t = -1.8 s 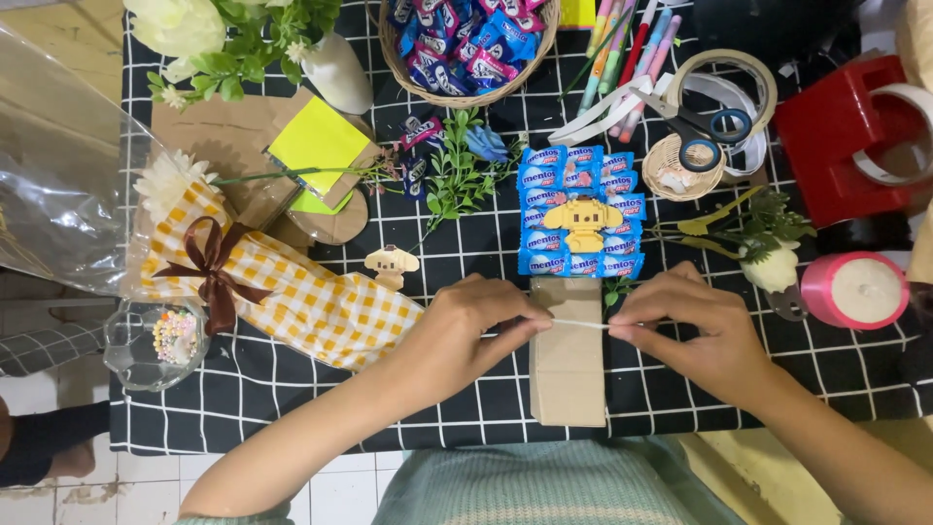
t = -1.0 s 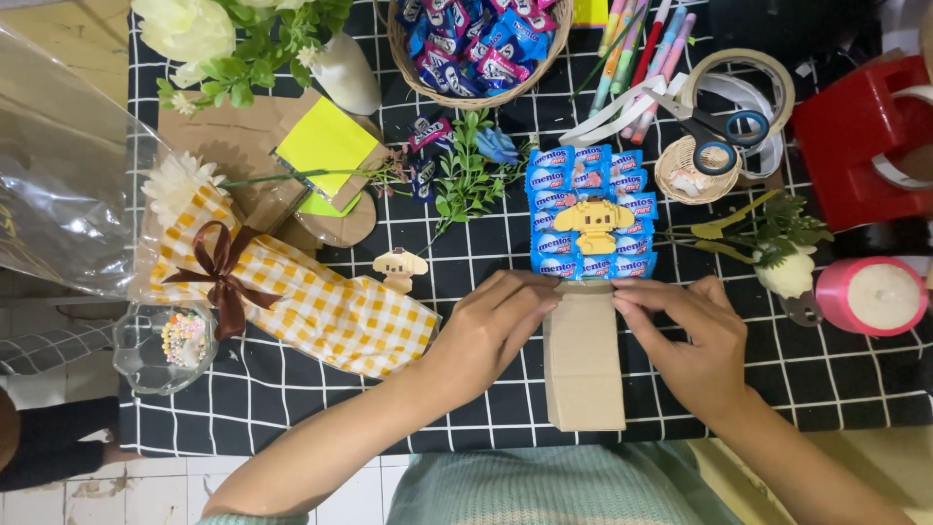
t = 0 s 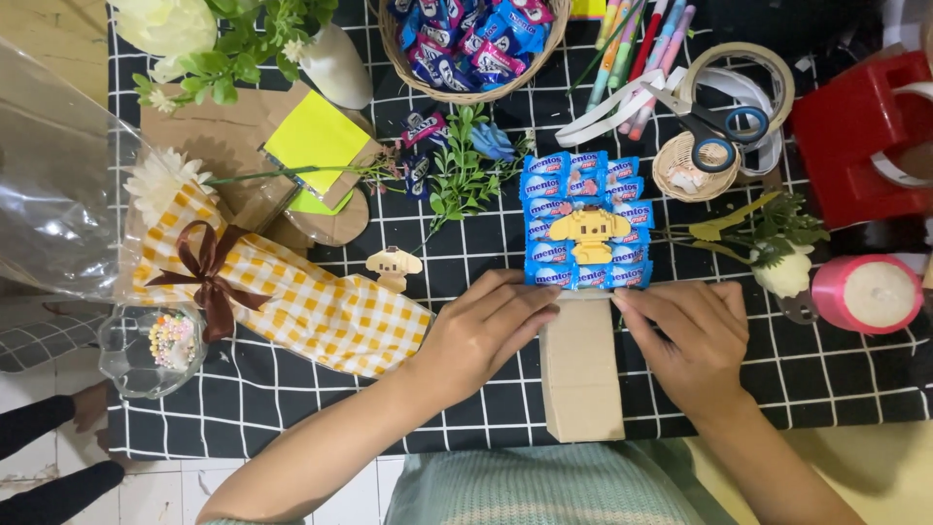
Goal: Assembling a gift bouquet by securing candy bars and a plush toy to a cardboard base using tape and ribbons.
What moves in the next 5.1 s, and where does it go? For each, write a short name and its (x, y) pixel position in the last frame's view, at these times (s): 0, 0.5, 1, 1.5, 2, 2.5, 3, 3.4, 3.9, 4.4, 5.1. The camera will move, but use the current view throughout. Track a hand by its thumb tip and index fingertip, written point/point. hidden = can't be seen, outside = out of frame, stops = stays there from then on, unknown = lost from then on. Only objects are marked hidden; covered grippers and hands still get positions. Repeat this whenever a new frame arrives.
strip of white double-sided tape: (586, 295) (603, 310) (603, 316) (600, 300) (577, 278) (594, 281) (594, 305) (585, 285) (579, 280) stops
left hand: (555, 313)/(561, 292) (567, 336)/(558, 294) (620, 455)/(637, 376) (615, 447)/(621, 400) (572, 388)/(575, 340) (564, 384)/(548, 272) stops
right hand: (621, 298)/(622, 293) (642, 315)/(647, 321) (637, 331)/(627, 323) (633, 311)/(623, 297) (635, 325)/(623, 318) (642, 320)/(633, 303) (634, 319)/(616, 315) (634, 299)/(615, 292) (629, 288)/(608, 279) (624, 294)/(615, 283) (617, 294)/(594, 287)

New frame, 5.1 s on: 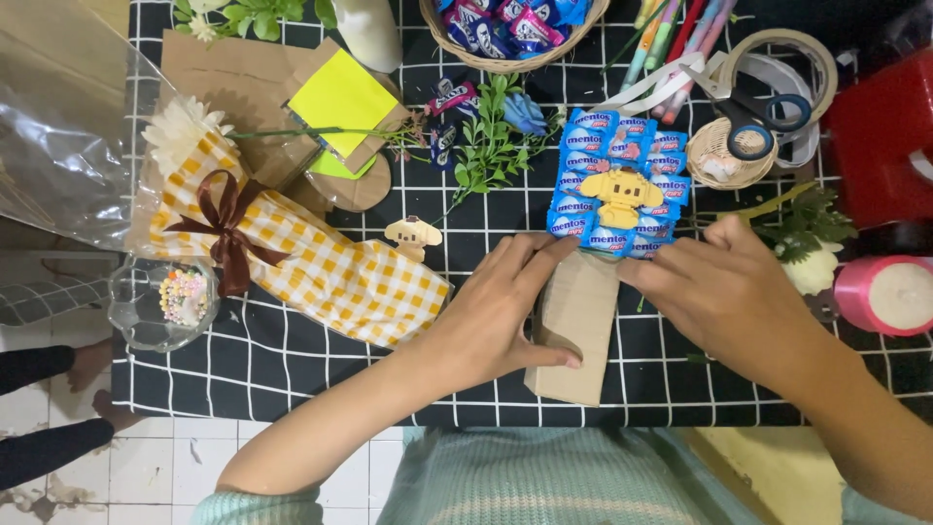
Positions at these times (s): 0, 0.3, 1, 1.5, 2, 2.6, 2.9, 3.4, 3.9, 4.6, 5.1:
left hand: (578, 367)/(576, 241) (578, 367)/(576, 240) (579, 367)/(579, 245) (582, 369)/(575, 259) (579, 368)/(572, 253) (579, 367)/(571, 250) (581, 360)/(570, 251) (585, 329)/(570, 249) (588, 327)/(571, 250) (587, 325)/(565, 246) (592, 327)/(554, 252)
right hand: (643, 274)/(622, 265) (634, 266)/(622, 260) (621, 279)/(628, 268) (605, 279)/(626, 279) (606, 259)/(632, 276) (614, 258)/(631, 269) (616, 257)/(632, 273) (626, 262)/(636, 266) (627, 260)/(635, 261) (624, 256)/(633, 254) (619, 249)/(654, 278)

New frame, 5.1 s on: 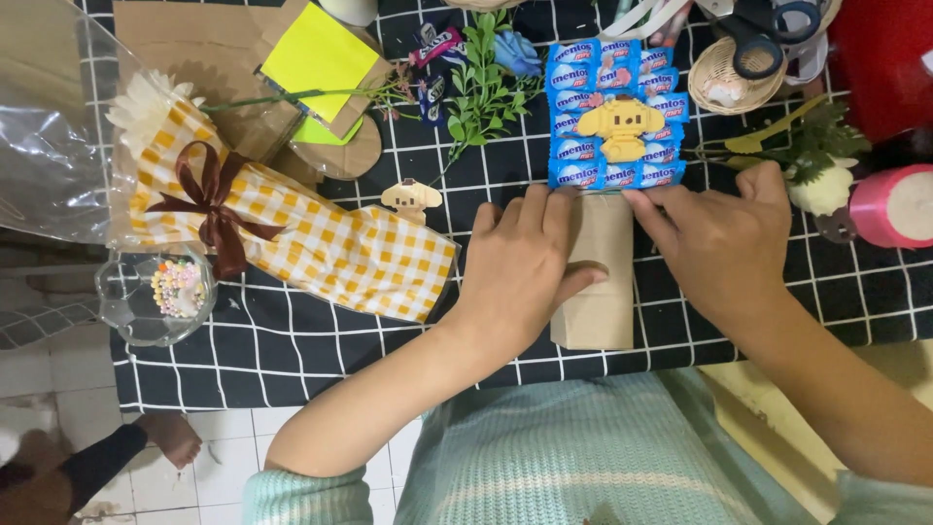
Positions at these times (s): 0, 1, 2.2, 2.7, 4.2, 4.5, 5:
Mentos candy bouquet with yellow toy and cardboard handle: (611, 178) (604, 176) (613, 156) (622, 128) (621, 127) (623, 130) (632, 134)
strip of white double-sided tape: (601, 194) (577, 195) hidden hidden hidden hidden hidden
left hand: (607, 274)/(562, 198) (603, 278)/(537, 208) (572, 168)/(583, 147) (563, 148)/(564, 144) (584, 202)/(546, 154) (580, 141)/(550, 125) (647, 65)/(593, 100)
right hand: (629, 188)/(667, 215) (597, 167)/(642, 210) (648, 190)/(657, 148) (645, 188)/(642, 181) (683, 150)/(708, 136) (649, 191)/(702, 154) (651, 223)/(702, 155)

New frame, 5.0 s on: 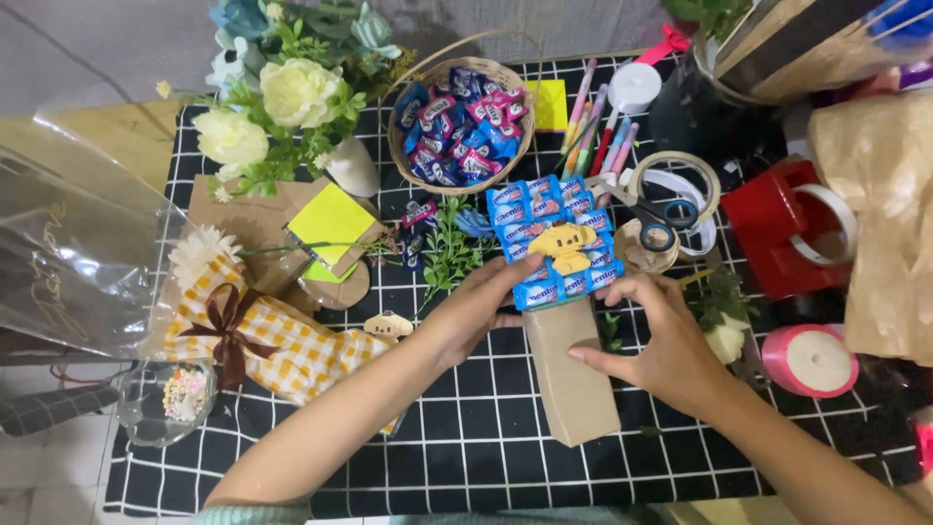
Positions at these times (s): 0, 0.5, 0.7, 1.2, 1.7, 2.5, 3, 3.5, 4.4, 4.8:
Mentos candy bouquet with yellow toy and cardboard handle: (558, 292) (581, 228) (572, 219) (545, 197) (545, 196) (556, 210) (557, 210) (558, 214) (562, 227) (561, 227)
left hand: (546, 256)/(532, 263) (579, 271)/(560, 186) (553, 262)/(536, 181) (528, 235)/(506, 142) (532, 236)/(497, 125) (541, 252)/(505, 130) (539, 252)/(506, 128) (540, 255)/(508, 129) (540, 264)/(455, 134) (544, 264)/(450, 127)
right hand: (583, 361)/(617, 310) (636, 259)/(648, 229) (625, 211)/(627, 209) (596, 191)/(595, 191) (599, 191)/(596, 195) (603, 216)/(616, 206) (616, 212)/(617, 214) (620, 220)/(619, 216) (597, 261)/(563, 240) (593, 264)/(557, 241)

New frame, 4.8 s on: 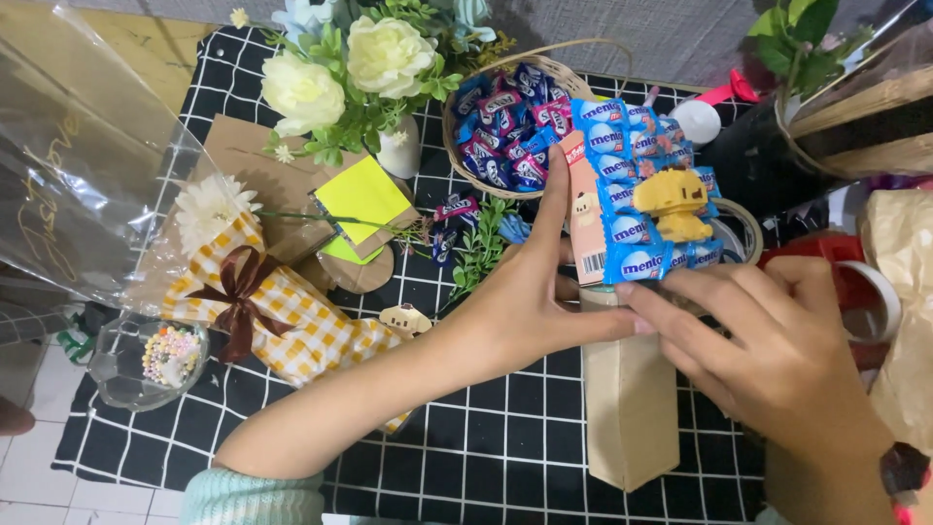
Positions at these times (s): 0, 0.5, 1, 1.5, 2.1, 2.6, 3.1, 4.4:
right hand: (663, 316)/(634, 285) (662, 312)/(632, 285) (658, 316)/(634, 285) (655, 317)/(634, 288) (658, 316)/(636, 286) (659, 319)/(637, 288) (661, 319)/(640, 290) (645, 311)/(647, 292)

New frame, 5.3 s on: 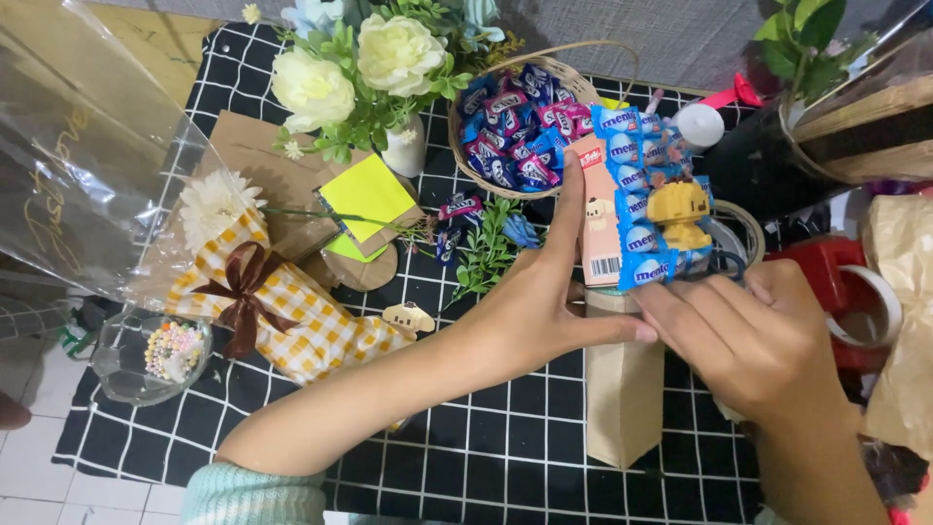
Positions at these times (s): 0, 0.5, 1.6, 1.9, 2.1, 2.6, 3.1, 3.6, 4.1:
Mentos candy bouquet with yellow toy and cardboard handle: (636, 274) (629, 266) (623, 260) (623, 262) (628, 269) (638, 274) (641, 274) (652, 273) (664, 271)
strip of white double-sided tape: hidden hidden hidden hidden hidden hidden hidden (656, 284) (697, 293)
left hand: (650, 332)/(569, 150) (647, 323)/(563, 148) (642, 318)/(560, 147) (638, 320)/(563, 151) (635, 328)/(579, 160) (630, 330)/(601, 172) (631, 332)/(603, 170) (625, 328)/(609, 160) (623, 327)/(608, 145)
right hand: (650, 299)/(651, 279) (636, 286)/(650, 266) (630, 277)/(651, 270) (641, 275)/(655, 272) (640, 285)/(652, 278) (644, 310)/(657, 300) (651, 296)/(647, 287) (685, 301)/(681, 288) (734, 320)/(734, 302)

